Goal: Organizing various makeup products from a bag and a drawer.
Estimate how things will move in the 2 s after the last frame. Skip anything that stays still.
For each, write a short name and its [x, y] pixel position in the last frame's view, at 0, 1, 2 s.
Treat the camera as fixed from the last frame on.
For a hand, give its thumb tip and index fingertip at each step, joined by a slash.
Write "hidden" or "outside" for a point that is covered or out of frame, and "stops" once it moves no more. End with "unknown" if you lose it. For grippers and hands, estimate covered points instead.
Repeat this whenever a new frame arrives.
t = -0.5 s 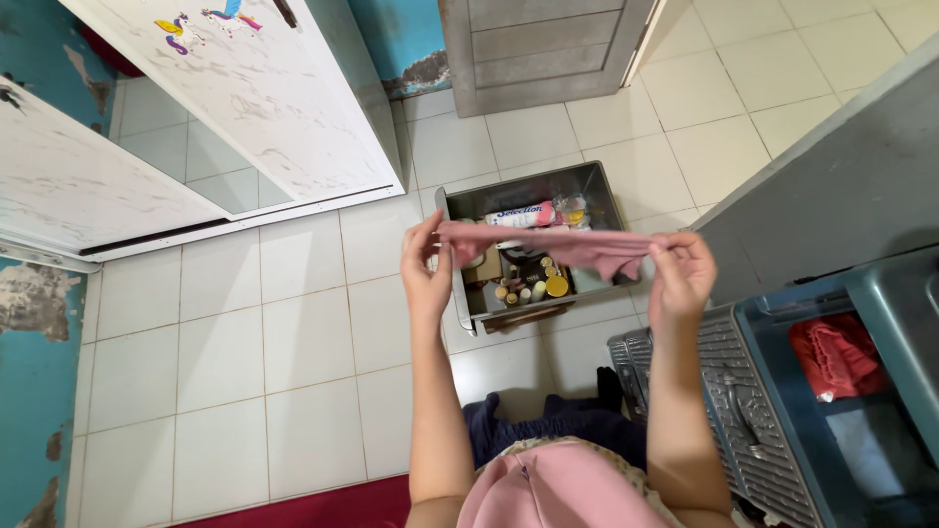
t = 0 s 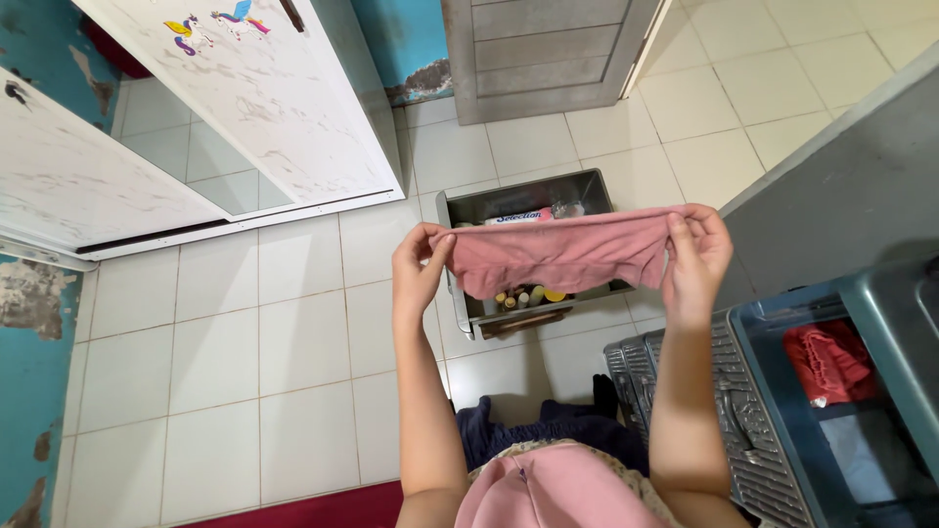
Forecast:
pink cloth garment: [560, 252] [537, 265] [549, 286]
left hand: [452, 237]/[450, 236] [536, 255]/[526, 234] [562, 261]/[562, 252]
right hand: [672, 213]/[681, 210] [573, 262]/[574, 251] [568, 258]/[570, 251]

